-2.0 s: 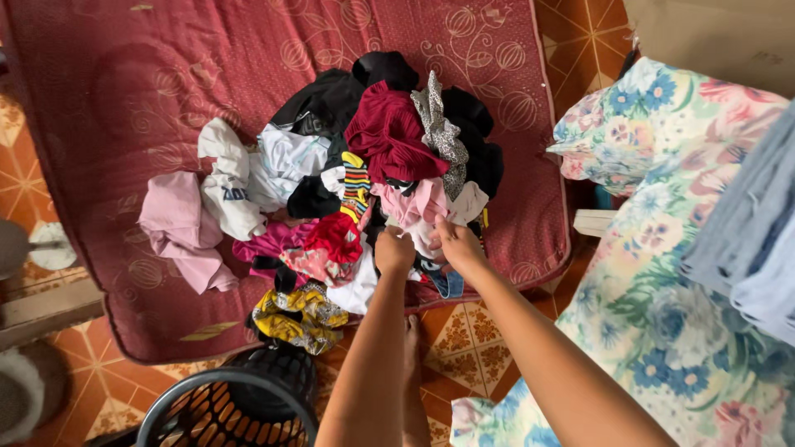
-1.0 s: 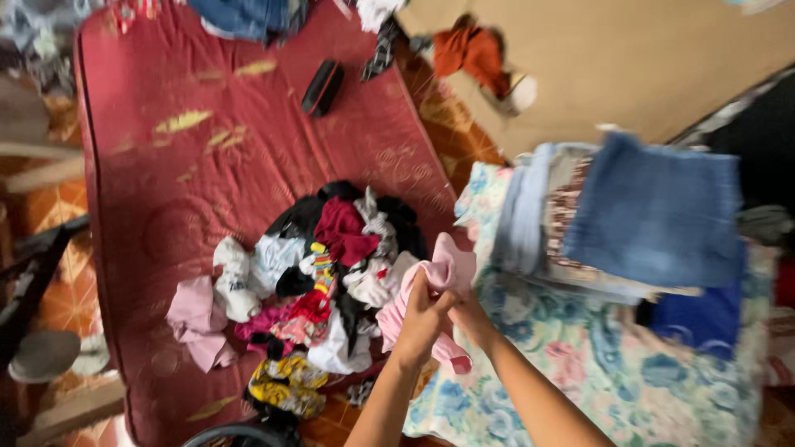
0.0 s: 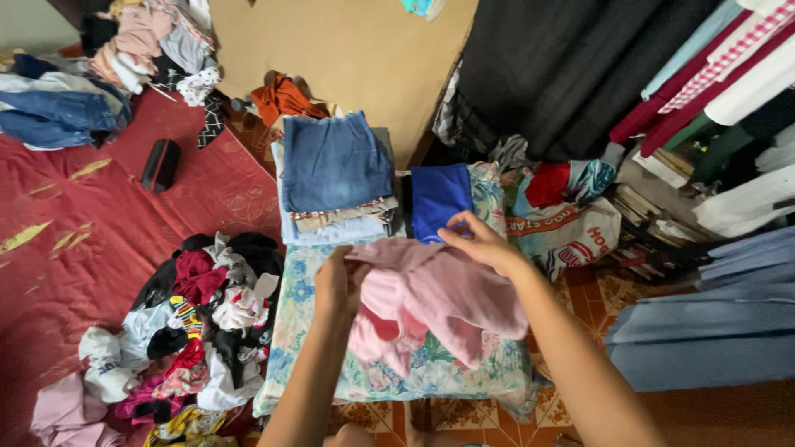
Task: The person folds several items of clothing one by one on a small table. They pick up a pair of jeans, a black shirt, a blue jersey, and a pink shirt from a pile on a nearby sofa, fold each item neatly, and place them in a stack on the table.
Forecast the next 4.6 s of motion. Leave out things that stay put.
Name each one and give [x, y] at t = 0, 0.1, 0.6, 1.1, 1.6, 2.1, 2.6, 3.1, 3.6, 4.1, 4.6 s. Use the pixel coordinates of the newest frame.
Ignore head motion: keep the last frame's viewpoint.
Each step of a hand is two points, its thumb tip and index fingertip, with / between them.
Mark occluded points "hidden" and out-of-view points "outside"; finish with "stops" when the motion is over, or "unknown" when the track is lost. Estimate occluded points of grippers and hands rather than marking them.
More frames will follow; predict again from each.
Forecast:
light pink shirt: [429, 298] [423, 307] [419, 316] [425, 330] [431, 279] [445, 247] [445, 300] [429, 257] [415, 299] [414, 298] [416, 306]
left hand: [346, 251]/[352, 254] [349, 252]/[354, 258] [376, 265]/[372, 264] [392, 280]/[382, 276] [363, 234]/[363, 247] [372, 226]/[379, 235] [387, 249]/[398, 256] [348, 274]/[360, 273] [389, 362]/[368, 326] [372, 356]/[368, 352] [376, 371]/[378, 363]
right hand: [447, 239]/[452, 234] [450, 240]/[460, 231] [465, 287]/[478, 294] [473, 294]/[478, 296] [524, 239]/[519, 245] [549, 227]/[542, 223] [509, 260]/[502, 259] [507, 276]/[505, 259] [463, 342]/[469, 323] [472, 357]/[475, 343] [481, 347]/[484, 345]

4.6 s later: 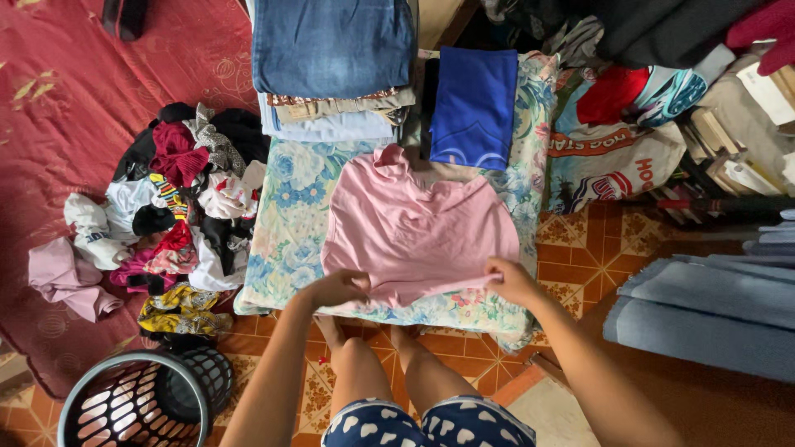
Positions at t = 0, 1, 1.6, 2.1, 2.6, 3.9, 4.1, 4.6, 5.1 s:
left hand: [368, 297]/[371, 287] [352, 240]/[340, 244] [395, 257]/[391, 227] [413, 256]/[402, 223] [361, 267]/[358, 240] [476, 257]/[490, 231] [441, 244]/[450, 229] [379, 178]/[372, 160] [375, 167]/[372, 158]
right hand: [485, 283]/[489, 281] [507, 243]/[511, 248] [449, 251]/[468, 225] [410, 270]/[411, 248] [451, 266]/[455, 237] [485, 267]/[490, 244] [478, 258]/[483, 241] [472, 189]/[478, 185] [485, 203]/[489, 194]

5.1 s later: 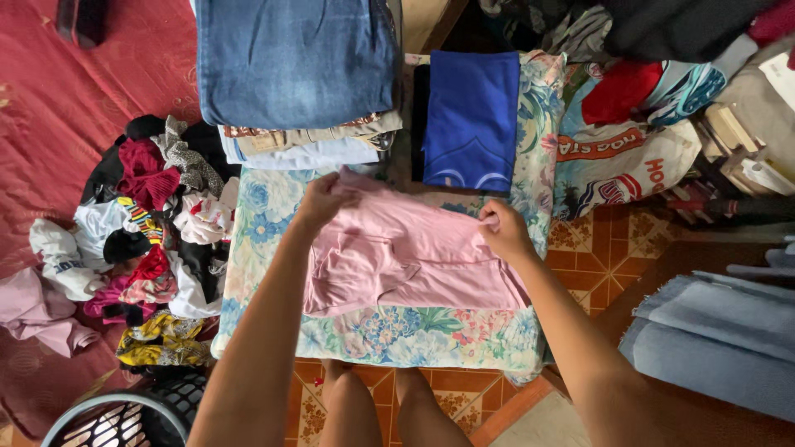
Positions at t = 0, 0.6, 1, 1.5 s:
light pink shirt: [410, 252] [411, 273] [407, 275] [418, 282]
left hand: [358, 194]/[355, 182] [341, 278]/[340, 273] [342, 238]/[341, 230] [358, 265]/[350, 234]
right hand: [480, 226]/[483, 217] [486, 292]/[483, 290] [409, 280]/[411, 246] [481, 272]/[494, 245]

